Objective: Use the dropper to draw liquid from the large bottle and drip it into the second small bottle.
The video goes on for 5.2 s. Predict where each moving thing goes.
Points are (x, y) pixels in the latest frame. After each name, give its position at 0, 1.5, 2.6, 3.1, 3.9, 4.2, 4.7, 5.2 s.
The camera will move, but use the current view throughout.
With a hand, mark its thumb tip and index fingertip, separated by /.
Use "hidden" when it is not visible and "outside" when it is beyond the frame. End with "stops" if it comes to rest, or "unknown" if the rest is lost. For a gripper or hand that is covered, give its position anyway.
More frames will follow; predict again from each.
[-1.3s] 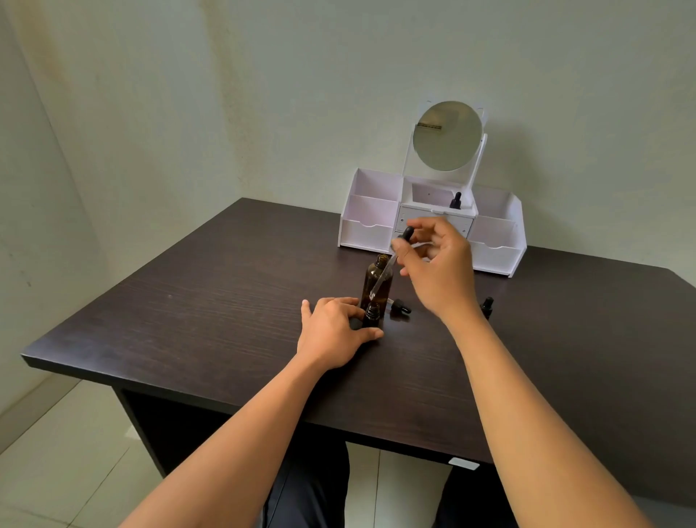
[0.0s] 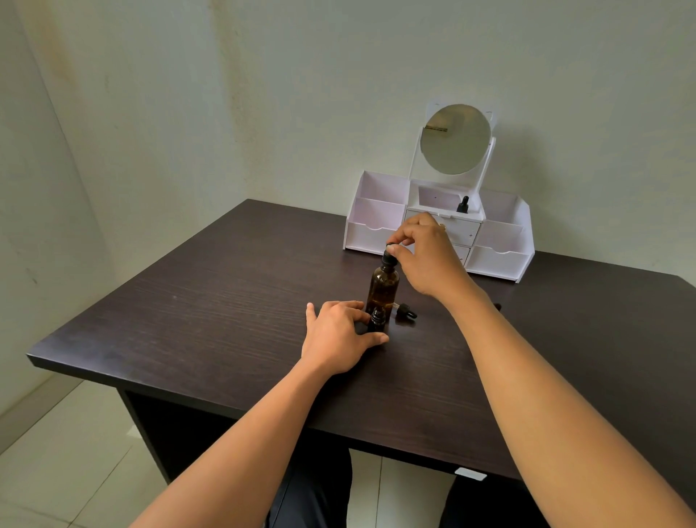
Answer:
large glass dropper with black bulb: (389, 260) (388, 263) (435, 194) (420, 249) (407, 263) (405, 266) stops
right hand: (390, 243)/(388, 242) (387, 240)/(387, 236) (451, 176)/(453, 159) (413, 245)/(428, 229) (404, 256)/(415, 246) (402, 258)/(410, 257) (401, 257)/(407, 258) (400, 259)/(406, 251)

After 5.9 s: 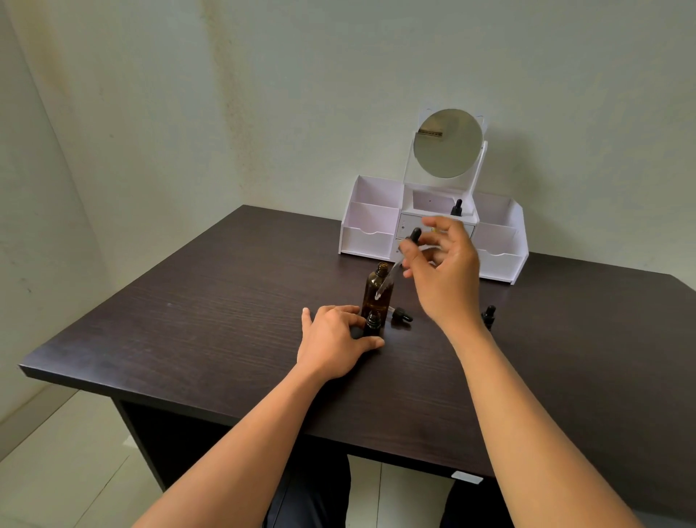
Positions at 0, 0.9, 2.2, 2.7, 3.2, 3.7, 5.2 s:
large glass dropper with black bulb: (408, 247) (383, 260) (382, 267) (383, 267) (383, 266) (402, 223) (399, 271)
right hand: (405, 240)/(421, 222) (384, 245)/(384, 244) (384, 250)/(382, 251) (384, 249)/(385, 251) (381, 252)/(384, 250) (405, 209)/(406, 207) (404, 259)/(406, 257)

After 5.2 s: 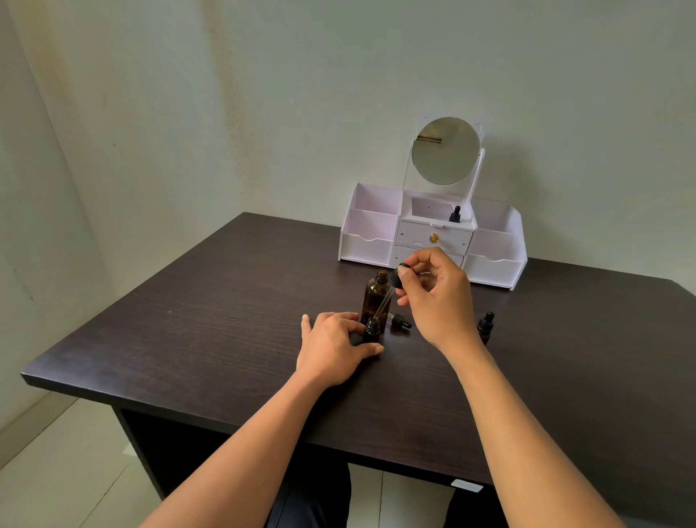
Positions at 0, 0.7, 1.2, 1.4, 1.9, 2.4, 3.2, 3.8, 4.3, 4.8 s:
large glass dropper with black bulb: (397, 279) (394, 278) (410, 230) (409, 227) (385, 259) (381, 275) (382, 274) (382, 275) (389, 246) (407, 256)
right hand: (402, 266)/(404, 264) (388, 273)/(399, 264) (407, 227)/(422, 216) (404, 224)/(419, 212) (388, 244)/(388, 240) (379, 259)/(381, 259) (379, 260)/(382, 262) (377, 260)/(382, 260) (390, 231)/(393, 229) (412, 244)/(419, 234)

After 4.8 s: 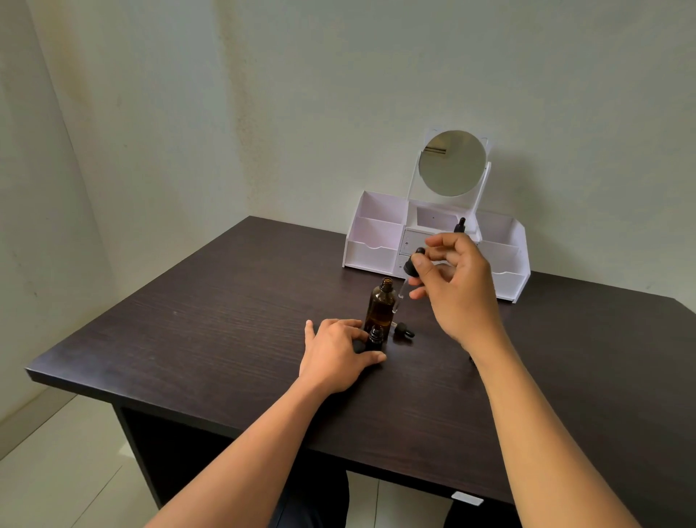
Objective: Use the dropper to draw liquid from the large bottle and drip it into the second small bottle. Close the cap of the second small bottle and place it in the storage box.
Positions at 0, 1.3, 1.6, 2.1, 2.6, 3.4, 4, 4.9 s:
large glass dropper with black bulb: (413, 266) (398, 291) (401, 277) (415, 238) (387, 281) stops
small black dropper cap: (401, 331) (401, 331) (401, 331) (401, 331) (401, 331) (397, 298) (377, 330) (377, 328)
right hand: (419, 254)/(426, 245) (394, 284)/(399, 279) (397, 273)/(404, 261) (409, 237)/(420, 224) (405, 275)/(411, 267) (398, 288)/(395, 278) (361, 317)/(391, 338) (380, 321)/(381, 304)

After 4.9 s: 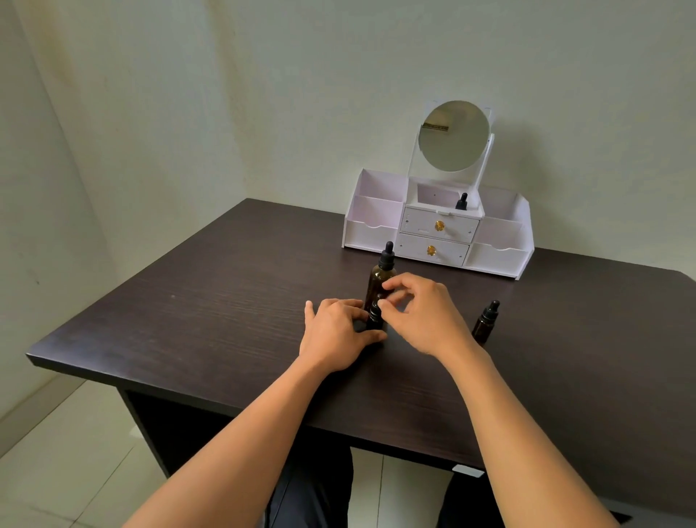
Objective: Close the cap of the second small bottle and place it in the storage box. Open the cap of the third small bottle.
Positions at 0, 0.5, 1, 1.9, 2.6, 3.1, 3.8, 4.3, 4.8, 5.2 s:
small amber bottle: (373, 323) (374, 326) (424, 301) (448, 192) (438, 204) (441, 205) hidden hidden hidden hidden
small black dropper cap: (377, 307) (380, 307) (431, 282) (456, 179) (442, 198) stops
small amber bottle: (482, 330) (482, 330) (482, 330) (482, 330) (482, 330) (482, 330) (479, 333) (374, 327) (365, 326) (364, 327)
small black dropper cap: (490, 310) (490, 310) (490, 310) (490, 310) (490, 310) (490, 310) (487, 313) (382, 308) (374, 305) (374, 306)
left hand: (384, 326)/(371, 312) (383, 326)/(375, 311) (391, 312)/(357, 287) (387, 299)/(367, 276) (389, 298)/(369, 275) (388, 299)/(368, 275) (388, 301)/(363, 272) (392, 328)/(368, 316) (383, 324)/(374, 314) (381, 324)/(374, 317)
right hand: (380, 300)/(381, 283) (368, 305)/(374, 296) (423, 282)/(428, 270) (462, 172)/(457, 167) (448, 191)/(439, 191) (470, 184)/(463, 178) (483, 314)/(478, 302) (373, 306)/(377, 295) (365, 304)/(367, 295) (371, 315)/(360, 274)

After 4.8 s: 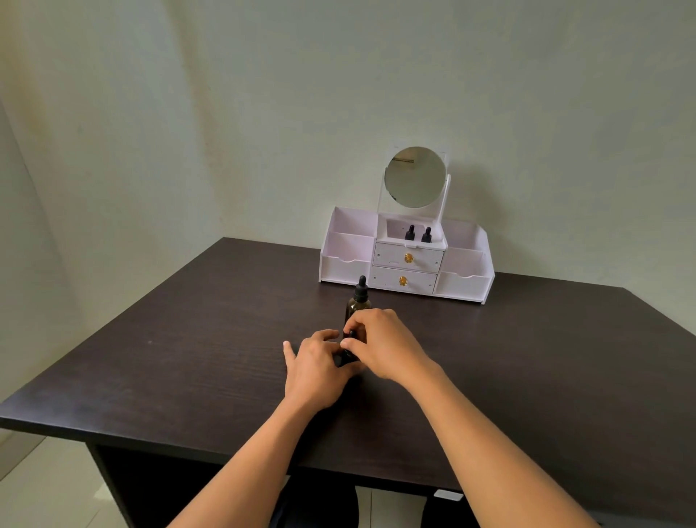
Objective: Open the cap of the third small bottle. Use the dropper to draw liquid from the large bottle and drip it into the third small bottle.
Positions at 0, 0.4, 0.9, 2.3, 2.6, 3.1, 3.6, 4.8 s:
small black dropper cap: (350, 339) (350, 339) (351, 332) (382, 339) stops
right hand: (342, 338)/(343, 329) (348, 348)/(336, 309) (344, 326)/(347, 308) (391, 323)/(395, 315) (370, 273)/(369, 268) (366, 271)/(364, 278) (360, 272)/(360, 272) (359, 274)/(361, 274)

